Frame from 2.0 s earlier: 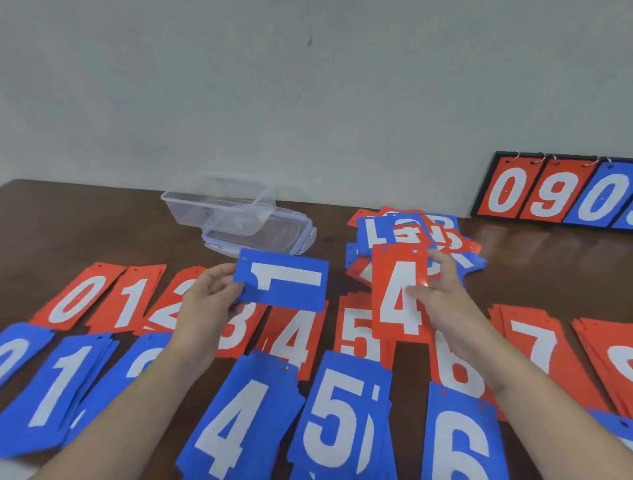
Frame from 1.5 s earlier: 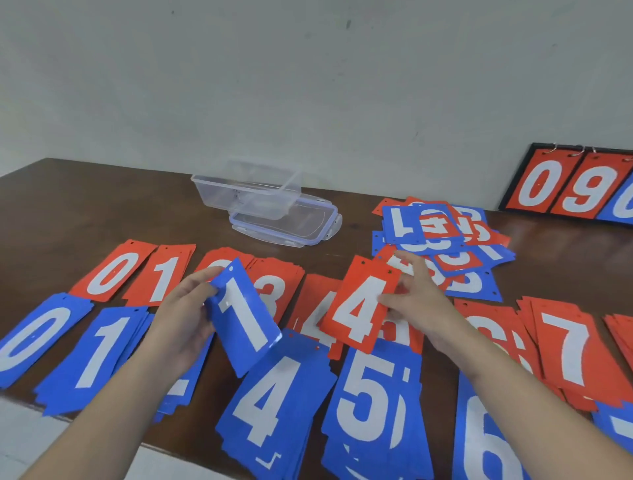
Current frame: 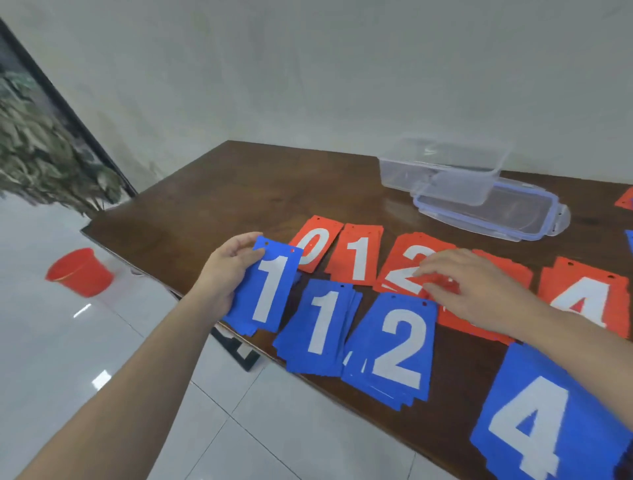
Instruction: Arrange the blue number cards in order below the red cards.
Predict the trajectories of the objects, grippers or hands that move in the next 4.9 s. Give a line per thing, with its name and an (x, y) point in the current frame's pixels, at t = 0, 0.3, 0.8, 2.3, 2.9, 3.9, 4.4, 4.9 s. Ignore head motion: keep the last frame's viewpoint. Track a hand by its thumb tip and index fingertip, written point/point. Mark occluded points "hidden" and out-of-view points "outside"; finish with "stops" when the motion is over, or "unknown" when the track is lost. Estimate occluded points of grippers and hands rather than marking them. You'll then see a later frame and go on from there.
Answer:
blue number 1 card: (267, 285) (304, 312) (316, 321) stops
blue number 1 card: outside outside outside outside outside outside outside (594, 277)
left hand: (263, 250)/(265, 238) (295, 278)/(299, 262) (340, 272)/(342, 249) outside outside outside outside (592, 260)/(590, 250)
right hand: (427, 288)/(414, 280) (395, 283)/(384, 279) (463, 278)/(451, 270) outside outside outside outside outside

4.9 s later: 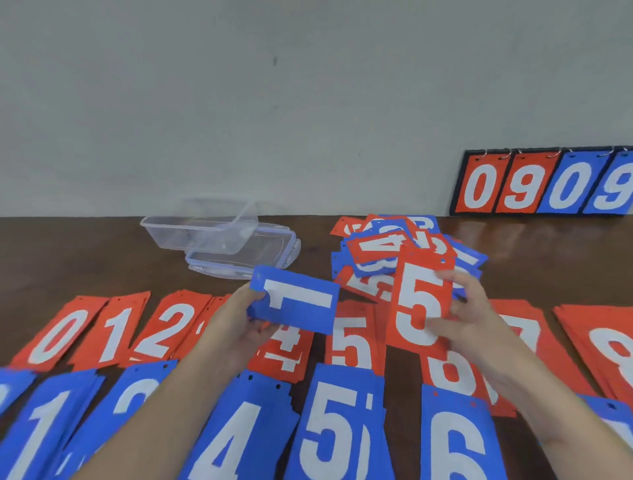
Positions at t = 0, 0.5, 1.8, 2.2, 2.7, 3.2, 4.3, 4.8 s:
blue number 1 card: (295, 299) (176, 370) (51, 412) stops
red number 5 card: (420, 302) (287, 329) (299, 361) (379, 330) (350, 334) stops
blue number 5 card: hidden (444, 274) (444, 274) (444, 274) (444, 274) (444, 274) (456, 273) (487, 268)
left hand: (268, 292)/(273, 283) (150, 354)/(147, 351) (168, 343)/(172, 324) (266, 319)/(272, 305) (286, 316)/(294, 303) (341, 283)/(346, 270) (375, 257)/(372, 238) (367, 254)/(364, 228)
right hand: (419, 323)/(428, 278) (302, 327)/(290, 316) (313, 337)/(329, 298) (396, 311)/(416, 285) (366, 308)/(375, 281) (435, 285)/(434, 273) (442, 279)/(451, 252) (500, 252)/(496, 247)

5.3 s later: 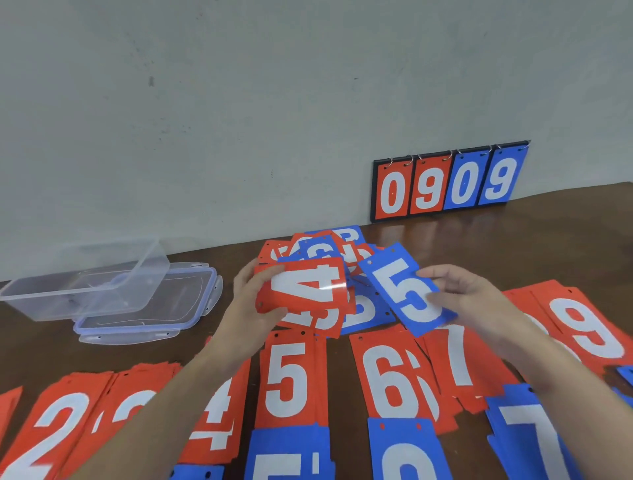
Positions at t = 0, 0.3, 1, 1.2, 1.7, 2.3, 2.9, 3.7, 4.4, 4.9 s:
red number 4 card: (305, 285) (289, 301) (230, 356) (237, 362) (201, 389) (218, 406) stops
blue number 5 card: (408, 289) (397, 309) (383, 357) (397, 365) (402, 385) (450, 415) outside outside stops
left hand: (290, 304)/(285, 267) (275, 326)/(269, 297) (201, 365)/(182, 338) (202, 359)/(202, 347) (197, 352)/(193, 335) (254, 366)/(256, 337) (256, 387)/(265, 363) (268, 361)/(273, 337) (302, 291)/(293, 269) (302, 288)/(303, 268)
right hand: (428, 297)/(417, 280) (405, 319)/(397, 300) (387, 365)/(384, 332) (402, 365)/(396, 338) (402, 375)/(410, 333) (453, 400)/(454, 357) (326, 466)/(340, 445) (358, 376)/(359, 370) (388, 279)/(383, 274) (380, 275)/(386, 252)

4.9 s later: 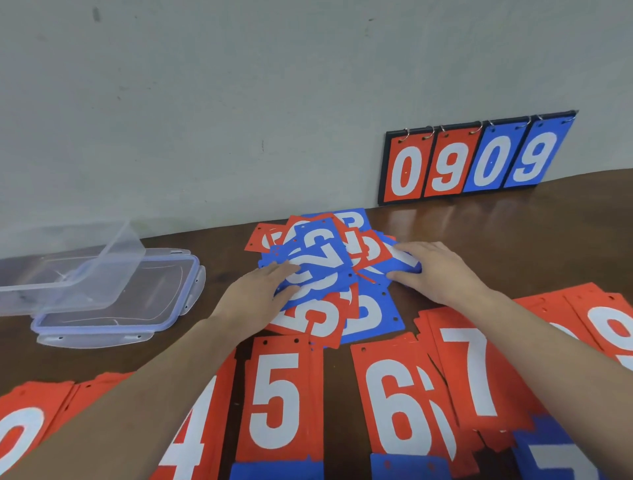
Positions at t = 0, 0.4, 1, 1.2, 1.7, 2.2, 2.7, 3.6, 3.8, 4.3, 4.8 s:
blue number 2 card: (315, 260) (314, 269) (300, 281) (261, 300) (136, 413) outside outside outside outside outside outside
blue number 1 card: (401, 257) (427, 256) (418, 271) (396, 290) (359, 323) (191, 403) outside outside stops
left hand: (297, 284)/(299, 260) (289, 278)/(289, 269) (261, 287)/(268, 277) (233, 304)/(228, 296) (111, 402)/(74, 365) outside outside outside outside outside outside/(56, 441)
right hand: (389, 271)/(396, 243) (420, 283)/(433, 243) (439, 288)/(435, 261) (411, 312)/(422, 272) (355, 353)/(352, 327) (180, 443)/(189, 371) outside outside outside (46, 442)/(33, 423) (230, 350)/(222, 334)

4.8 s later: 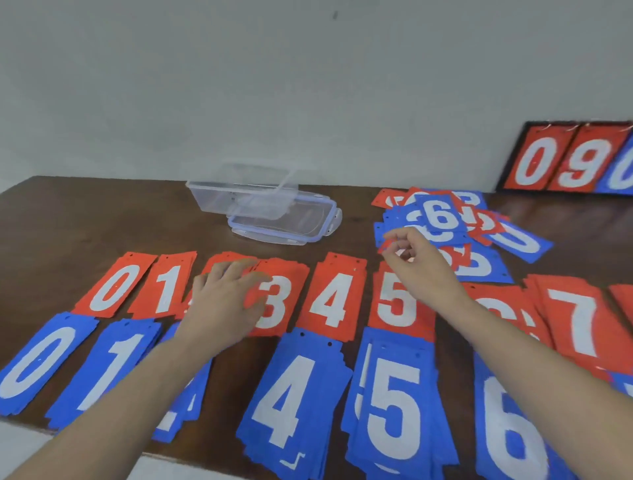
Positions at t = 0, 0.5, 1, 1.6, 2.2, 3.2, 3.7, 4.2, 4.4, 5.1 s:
blue number 6 card: (440, 215) (440, 215) (440, 215) (479, 228) (479, 225) (503, 277) (455, 296) (456, 309) (483, 320) (509, 390)
blue number 6 card: hidden hidden hidden (400, 245) (390, 237) (401, 260) (373, 293) (394, 318) (440, 325) (517, 387)
left hand: (264, 293)/(271, 274) (402, 242)/(402, 228) (421, 221)/(419, 204) (409, 226)/(400, 212) (405, 225)/(390, 204) (410, 257)/(402, 211) (373, 281)/(368, 226) (387, 304)/(384, 258) (435, 305)/(442, 257) (536, 362)/(536, 320)
right hand: (386, 247)/(383, 235) (523, 256)/(517, 248) (468, 228)/(459, 215) (473, 237)/(489, 233) (487, 238)/(493, 206) (527, 272)/(530, 274) (470, 307)/(496, 255) (471, 326)/(504, 261) (505, 331)/(529, 286) (557, 357)/(564, 325)

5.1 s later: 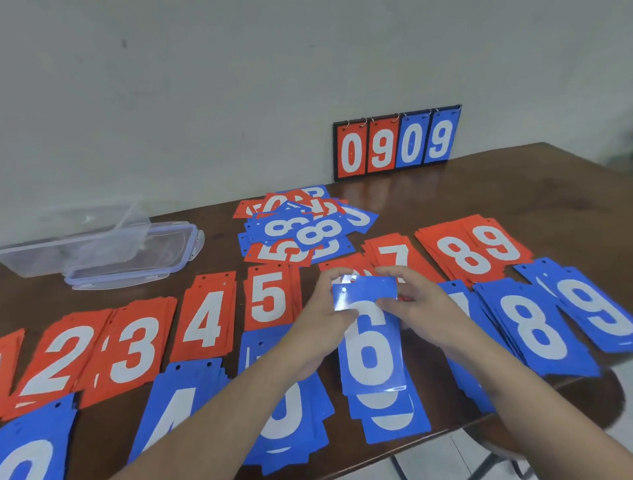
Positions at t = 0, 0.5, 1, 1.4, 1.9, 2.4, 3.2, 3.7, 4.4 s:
blue number 6 card: (369, 336) (388, 371) (377, 367) stops
blue number 6 card: (362, 332) (347, 358) (347, 358) (347, 358) (347, 358) (347, 358) (347, 358) (347, 358) hidden
blue number 8 card: (319, 233) (319, 233) (319, 233) (319, 233) (320, 227) (317, 228) (307, 226) (363, 236) (543, 320)
blue number 0 card: (357, 218) (357, 218) (357, 218) (357, 218) (353, 207) (371, 210) (383, 199) (468, 232) outside
left hand: (362, 307)/(355, 276) (337, 284)/(334, 263) (292, 261)/(299, 249) (270, 247)/(271, 235) (312, 235)/(312, 222) (319, 237)/(314, 216) (306, 238)/(290, 202) (364, 250)/(338, 189) (526, 289)/(524, 274)
right hand: (374, 297)/(374, 272) (391, 331)/(385, 314) (373, 276)/(369, 269) (354, 241)/(348, 237) (352, 214)/(348, 202) (367, 222)/(377, 200) (377, 198)/(381, 197) (466, 235)/(457, 229) outside

